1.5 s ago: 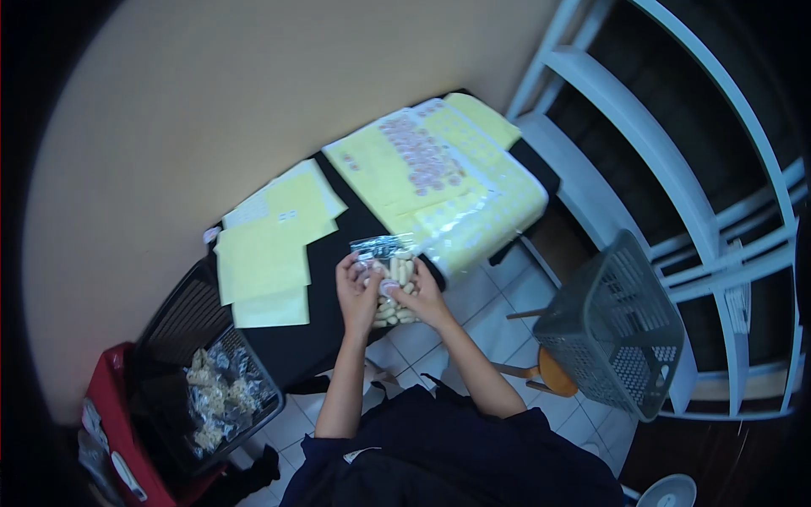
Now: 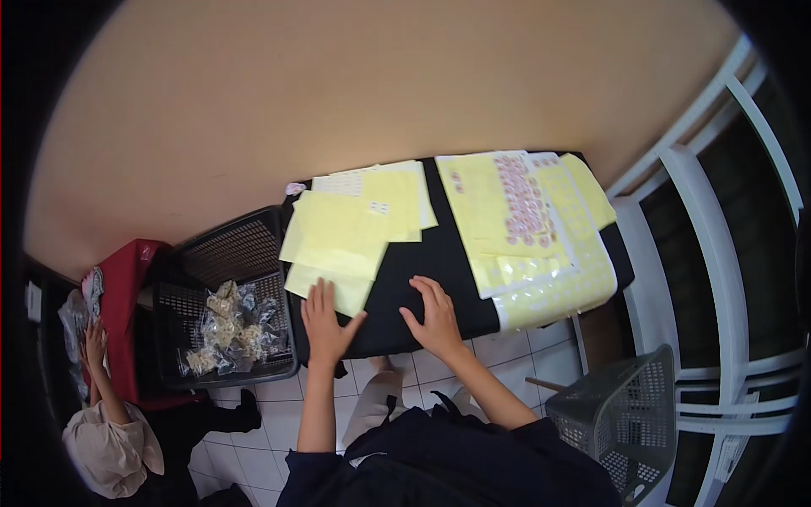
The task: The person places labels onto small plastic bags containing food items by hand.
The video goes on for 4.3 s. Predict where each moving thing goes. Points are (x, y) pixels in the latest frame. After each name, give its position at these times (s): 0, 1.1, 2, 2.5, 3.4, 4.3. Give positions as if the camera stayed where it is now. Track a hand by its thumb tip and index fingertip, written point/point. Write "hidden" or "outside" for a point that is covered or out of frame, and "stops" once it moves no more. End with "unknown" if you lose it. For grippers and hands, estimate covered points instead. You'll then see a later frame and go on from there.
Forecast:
empty yellow label backing sheet: (335, 251) (528, 284) (672, 188) (605, 195) (587, 186) (587, 186)
large glossy yellow sticker sheets: (566, 260) (566, 260) (560, 244) (567, 220) (573, 206) hidden
left hand: (362, 316)/(328, 285) (523, 299)/(520, 298) (613, 254)/(611, 243) (627, 244)/(621, 233) (616, 249)/(615, 221) (232, 394)/(216, 391)
right hand: (404, 310)/(415, 282) (563, 318)/(525, 283) (669, 207)/(675, 204) (621, 213)/(617, 213) (607, 234)/(618, 243) (245, 328)/(244, 325)

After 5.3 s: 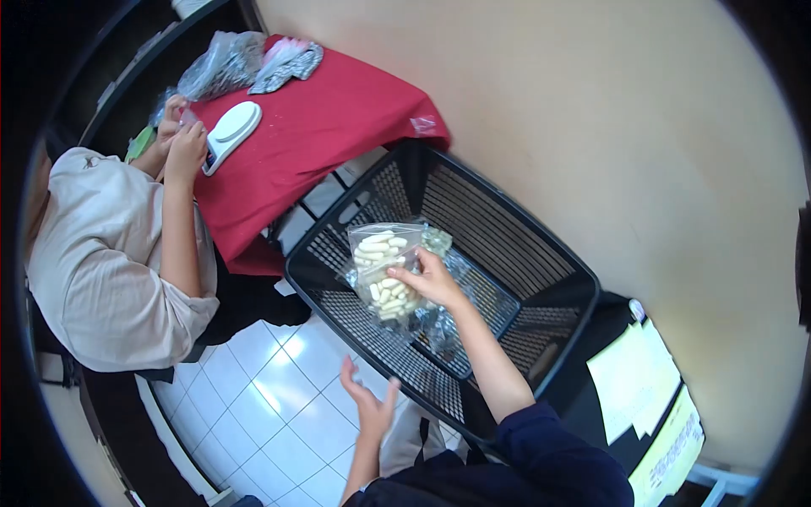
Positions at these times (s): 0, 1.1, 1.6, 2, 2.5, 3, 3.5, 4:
clear zip bag of white snack sticks: (384, 248) (652, 490) (655, 496) (656, 497) (664, 486) (668, 483) (659, 491) (656, 492)
clear zip bag of white snack sticks: (392, 297) (672, 476) stops
left hand: (395, 381)/(348, 361) (659, 480)/(661, 475) (657, 492)/(664, 484) (657, 494)/(663, 488) (665, 481)/(674, 466) (664, 471)/(675, 462) (659, 484)/(672, 483) (656, 484)/(672, 476)
right hand: (391, 273)/(395, 256) (663, 484)/(669, 477) (660, 494)/(662, 490) (659, 495)/(660, 495) (675, 483)/(675, 481) (680, 481)/(684, 476) (661, 487)/(666, 487) (661, 487)/(663, 489)

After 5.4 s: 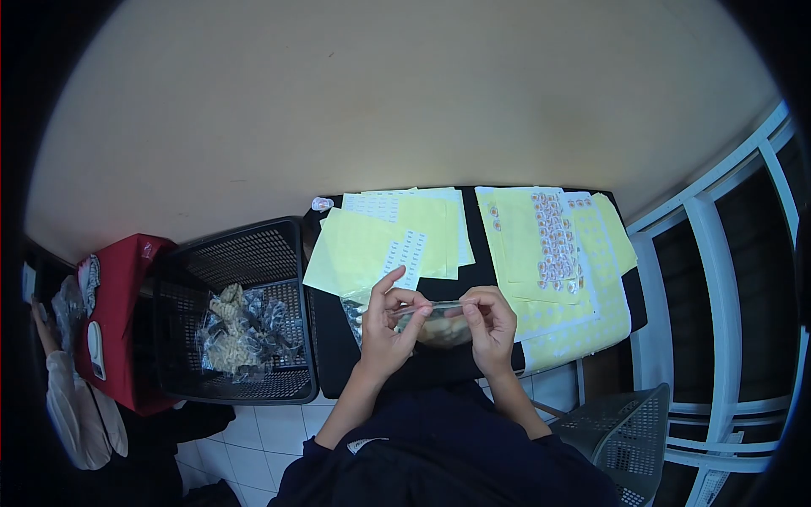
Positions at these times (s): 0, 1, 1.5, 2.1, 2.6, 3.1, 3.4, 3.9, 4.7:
clear zip bag of white snack sticks: (442, 326) (451, 320) (415, 292) (446, 304) (461, 311) (459, 308) (452, 308) stops
sheet of small white printed labels: (464, 227) (464, 227) (464, 227) (464, 227) (454, 214) (438, 193) (516, 190) (464, 244) (416, 243)
left hand: (427, 309)/(403, 269) (438, 319)/(435, 312) (407, 305)/(398, 303) (410, 314)/(401, 317) (460, 309)/(441, 285) (459, 311)/(441, 285) (458, 292)/(441, 260) (430, 251)/(424, 230) (382, 234)/(398, 218)
right hand: (466, 305)/(463, 302) (449, 312)/(453, 309) (435, 285)/(435, 285) (461, 270)/(454, 279) (458, 202)/(461, 182) (475, 175)/(474, 168) (582, 189)/(589, 182) (526, 189)/(526, 184) (427, 214)/(426, 197)

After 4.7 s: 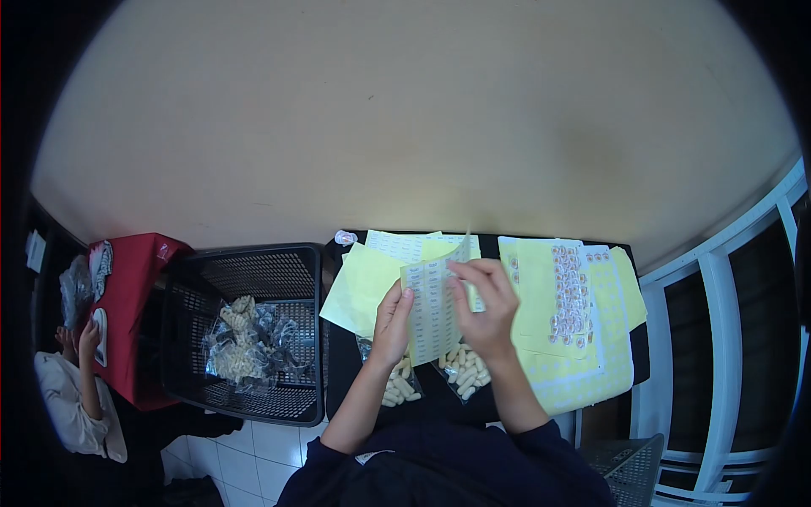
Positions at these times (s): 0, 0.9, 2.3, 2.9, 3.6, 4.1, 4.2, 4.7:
clear zip bag of white snack sticks: (464, 369) (464, 369) (466, 370) (467, 383) (481, 393) (507, 388) (512, 383) (513, 381)
sheet of small white printed labels: (438, 302) (452, 295) (467, 277) stops
small white label: hidden (488, 236) (520, 364) (468, 363) (486, 372) hidden hidden hidden
left hand: (406, 290)/(423, 274) (416, 311)/(439, 298) (456, 356)/(459, 345) (462, 366)/(474, 356) (481, 370)/(486, 373) (558, 377)/(555, 370) (561, 368)/(555, 362) (556, 364)/(548, 357)
right hand: (454, 280)/(455, 265) (478, 293)/(499, 251) (498, 364)/(523, 347) (476, 368)/(481, 365) (495, 378)/(509, 374) (568, 332)/(566, 325) (567, 332)/(562, 325) (559, 323)/(558, 320)

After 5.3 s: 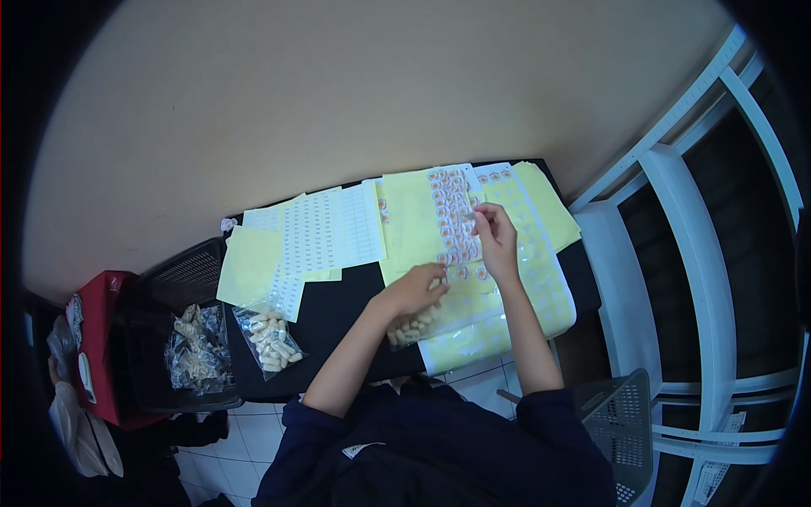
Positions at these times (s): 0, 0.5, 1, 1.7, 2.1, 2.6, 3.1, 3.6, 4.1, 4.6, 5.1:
clear zip bag of white snack sticks: (413, 321) (361, 318) (363, 328) (366, 326) (393, 368) (614, 435) hidden hidden hidden hidden hidden
clear zip bag of white snack sticks: (269, 338) (269, 338) (269, 338) (269, 338) (269, 338) (269, 338) (268, 334) (275, 347) (259, 369) (261, 370) (268, 360)
round pink logo sticker: (471, 217) (376, 326) (364, 324) (366, 338) (396, 373) hidden hidden hidden hidden hidden hidden
left hand: (447, 287)/(448, 285) (355, 307)/(310, 278) (361, 348)/(350, 311) (364, 351)/(363, 328) (387, 400)/(360, 351) (523, 404)/(522, 356) (263, 334)/(233, 340) (265, 355)/(251, 337) (239, 352)/(234, 347) (241, 351)/(237, 348) (248, 342)/(243, 336)
right hand: (477, 215)/(473, 215) (386, 328)/(382, 320) (377, 322)/(370, 316) (375, 331)/(386, 311) (399, 375)/(432, 340) (610, 444)/(618, 441) (619, 427)/(626, 438) (271, 337)/(277, 307) (244, 356)/(246, 351) (242, 354)/(247, 350) (250, 343)/(254, 339)

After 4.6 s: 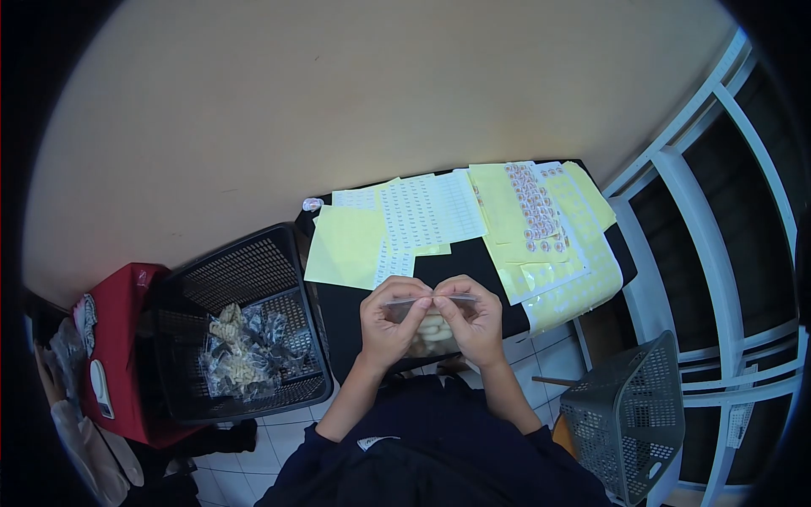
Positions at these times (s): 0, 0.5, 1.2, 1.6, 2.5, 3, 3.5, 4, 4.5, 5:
clear zip bag of white snack sticks: (430, 326) (442, 311) (476, 283) (484, 245) (473, 225) (468, 232) (463, 230) (464, 239) (468, 238) (466, 299)
left hand: (428, 300)/(425, 296) (442, 287)/(439, 281) (460, 254)/(456, 253) (480, 231)/(476, 232) (469, 206)/(467, 203) (465, 214)/(463, 211) (449, 213)/(444, 212) (435, 227)/(431, 228) (456, 220)/(452, 210) (458, 284)/(456, 278)
right hand: (436, 301)/(437, 297) (449, 286)/(450, 283) (497, 257)/(498, 252) (508, 234)/(512, 216) (489, 201)/(492, 199) (483, 206)/(487, 207) (495, 202)/(499, 202) (498, 212)/(502, 207) (483, 217)/(486, 214) (467, 279)/(471, 276)

